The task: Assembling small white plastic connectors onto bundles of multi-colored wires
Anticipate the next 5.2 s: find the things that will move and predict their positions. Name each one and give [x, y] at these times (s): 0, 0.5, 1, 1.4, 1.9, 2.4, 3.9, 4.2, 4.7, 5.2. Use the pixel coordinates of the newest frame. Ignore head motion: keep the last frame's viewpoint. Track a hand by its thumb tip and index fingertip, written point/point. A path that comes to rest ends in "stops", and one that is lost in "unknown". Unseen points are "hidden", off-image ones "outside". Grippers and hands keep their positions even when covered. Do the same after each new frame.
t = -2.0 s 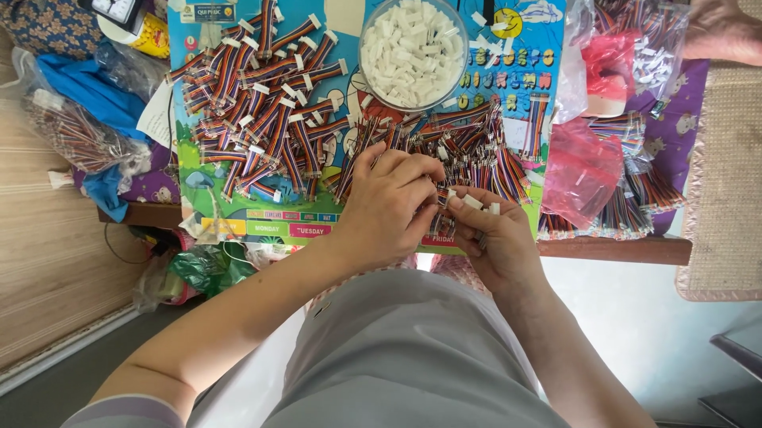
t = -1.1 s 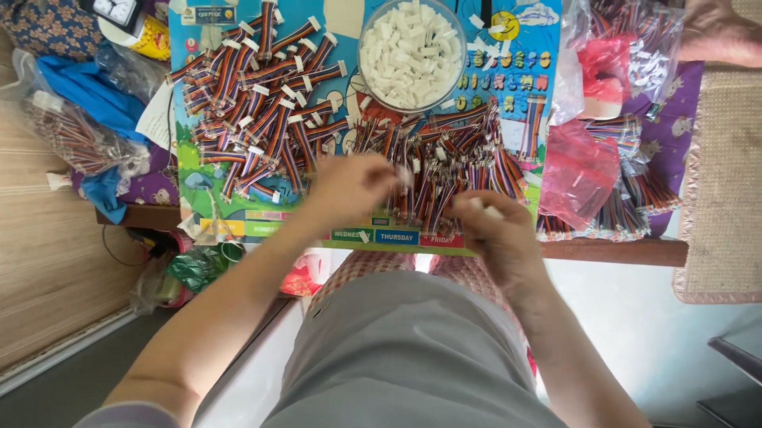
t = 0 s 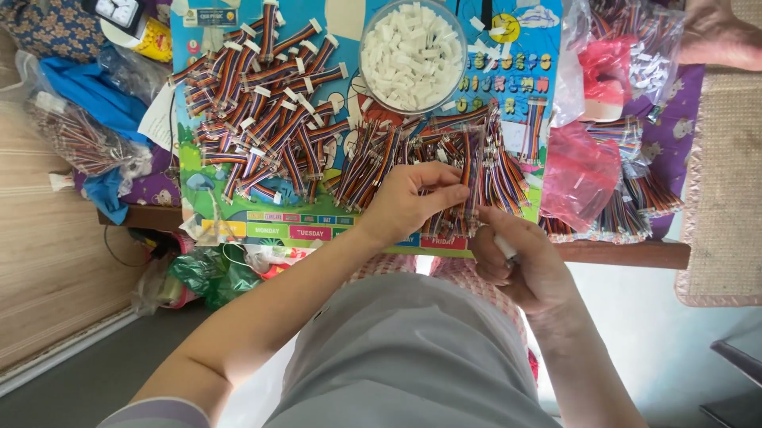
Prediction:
multi-colored wire bundle: [473, 184] [454, 198] [442, 241] [441, 208] [434, 238] [418, 249] [430, 232] [434, 227] [430, 226] [316, 150]
handful of white plastic connectors: [505, 247] [495, 240] [526, 209] [504, 221] [496, 256] [511, 262] [501, 234] [494, 235] stops
small white plastic connector: hidden hidden hidden hidden [463, 221] [468, 238] [459, 225] [458, 222] [453, 224] [333, 137]
left hand: [468, 193]/[470, 191] [467, 164]/[480, 172] [480, 224]/[486, 234] [461, 199]/[468, 205] [460, 238]/[464, 248] [450, 249]/[448, 258] [443, 232]/[451, 239] [449, 229]/[453, 239] [432, 218]/[434, 232] [326, 150]/[327, 149]
right hand: [490, 219]/[471, 228] [458, 238]/[447, 235] [476, 199]/[470, 187] [503, 180]/[469, 171] [474, 237]/[462, 221] [475, 244]/[466, 225] [458, 233]/[462, 220] [452, 231]/[457, 220] [449, 232]/[453, 223] [518, 210]/[512, 212]

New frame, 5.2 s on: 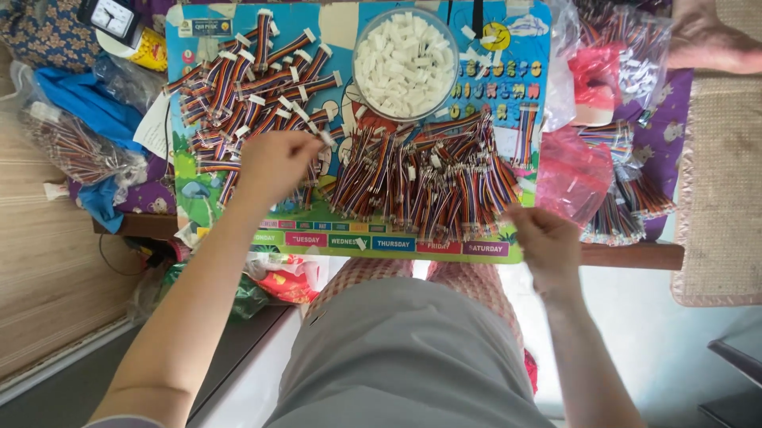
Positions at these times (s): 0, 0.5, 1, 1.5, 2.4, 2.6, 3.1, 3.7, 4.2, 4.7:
multi-colored wire bundle: hidden [492, 204] [462, 194] [447, 247] [434, 240] [435, 240] [430, 250] [413, 256] [417, 248] [424, 245]
handful of white plastic connectors: [487, 235] [490, 234] [493, 234] [524, 220] [503, 238] [500, 244] [508, 247] [518, 249] [520, 247] [508, 244]
small white plastic connector: [326, 139] [309, 121] stops
small white plastic connector: hidden hidden hidden hidden [476, 223] [469, 224] [461, 235] [466, 245] stops
left hand: [321, 152]/[322, 151] [431, 197]/[439, 189] [473, 211]/[477, 212] [473, 226]/[482, 225] [458, 241]/[465, 246] [455, 239]/[464, 243] [452, 252]/[459, 255] [443, 257]/[445, 263] [446, 254]/[447, 262] [447, 251]/[453, 255]
right hand: [512, 209]/[506, 211] [511, 215]/[508, 225] [460, 224]/[455, 231] [471, 196]/[459, 195] [472, 227]/[464, 205] [468, 226]/[463, 216] [469, 248]/[459, 233] [472, 256]/[461, 236] stops

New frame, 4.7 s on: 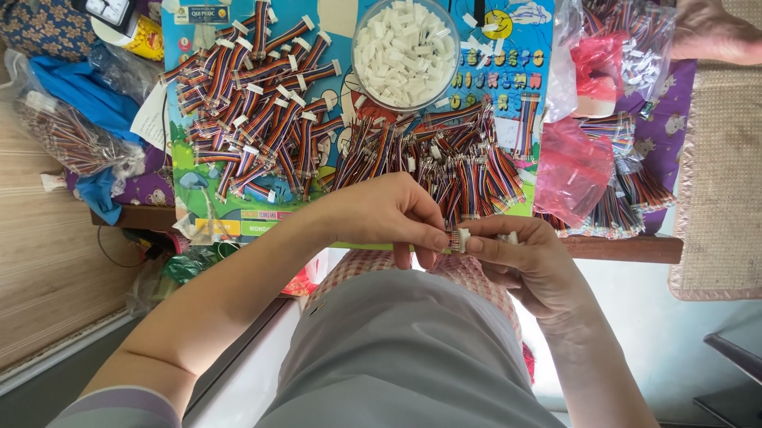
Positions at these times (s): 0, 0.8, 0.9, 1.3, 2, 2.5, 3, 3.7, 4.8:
multi-colored wire bundle: [424, 240] [424, 239] [425, 240] [424, 235] [430, 225] [426, 226] [427, 218] [427, 211] [276, 150]
handful of white plastic connectors: [508, 239] [503, 239] [504, 239] [505, 238] [501, 235] [496, 233] [502, 223] [494, 221] hidden
small white plastic connector: [463, 240] [462, 240] [463, 240] [460, 233] [459, 220] [454, 221] [457, 214] [455, 207] [302, 127]
left hand: [447, 246]/[452, 250] [446, 242]/[453, 248] [446, 246]/[453, 248] [446, 237]/[452, 242] [447, 226]/[452, 236] [434, 224]/[438, 238] [440, 200]/[444, 219] [439, 206]/[440, 227] [464, 194]/[474, 192]
right hand: [470, 251]/[460, 231] [468, 249]/[461, 232] [467, 251]/[460, 233] [464, 244]/[462, 229] [456, 226]/[461, 215] [447, 229]/[454, 217] [459, 223]/[458, 209] [451, 218]/[455, 207] [496, 207]/[483, 212]

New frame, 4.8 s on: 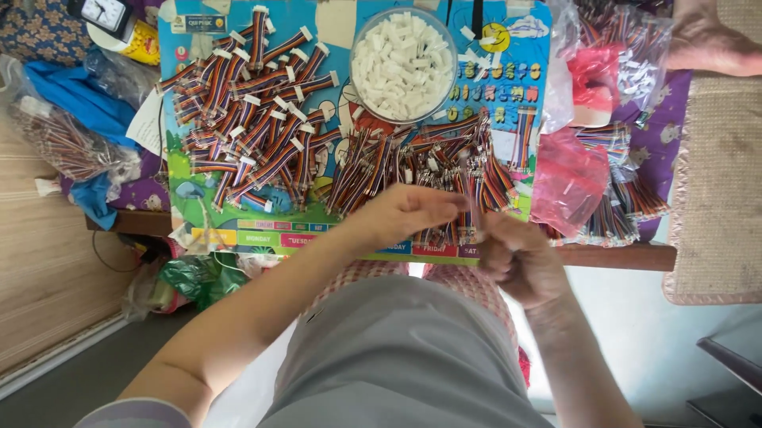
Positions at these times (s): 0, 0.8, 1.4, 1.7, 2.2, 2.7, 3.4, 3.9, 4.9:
multi-colored wire bundle: [472, 204] [439, 233] [434, 242] [429, 229] [422, 255] [409, 253] [430, 243] stops
handful of white plastic connectors: hidden hidden hidden [484, 245] [494, 268] [500, 269] [495, 247] [495, 243] [492, 237]
small white plastic connector: hidden hidden hidden [470, 224] [459, 237] [461, 243] [459, 236] stops
left hand: [460, 212]/[470, 209] [465, 203]/[475, 215] [466, 229]/[469, 242] [448, 219]/[451, 231] [451, 252]/[455, 265] [446, 257]/[447, 265] [444, 250]/[449, 260] [443, 240]/[450, 250] [451, 222]/[457, 237]
right hand: [492, 223]/[479, 227] [491, 212]/[478, 211] [473, 206]/[466, 202] [476, 227]/[462, 203] [467, 249]/[456, 236] [470, 252]/[461, 233] [459, 244]/[463, 231] stops

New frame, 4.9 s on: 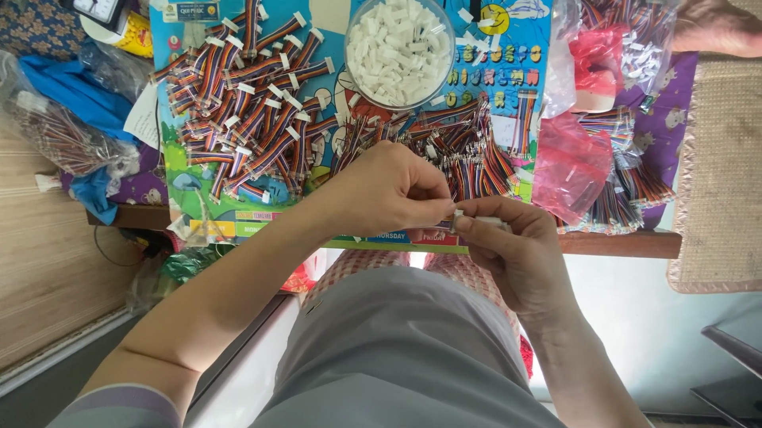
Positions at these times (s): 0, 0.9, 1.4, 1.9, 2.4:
left hand: [449, 207]/[455, 222] [449, 209]/[452, 230] [444, 212]/[441, 232] [432, 218]/[434, 234] [437, 206]/[429, 214]

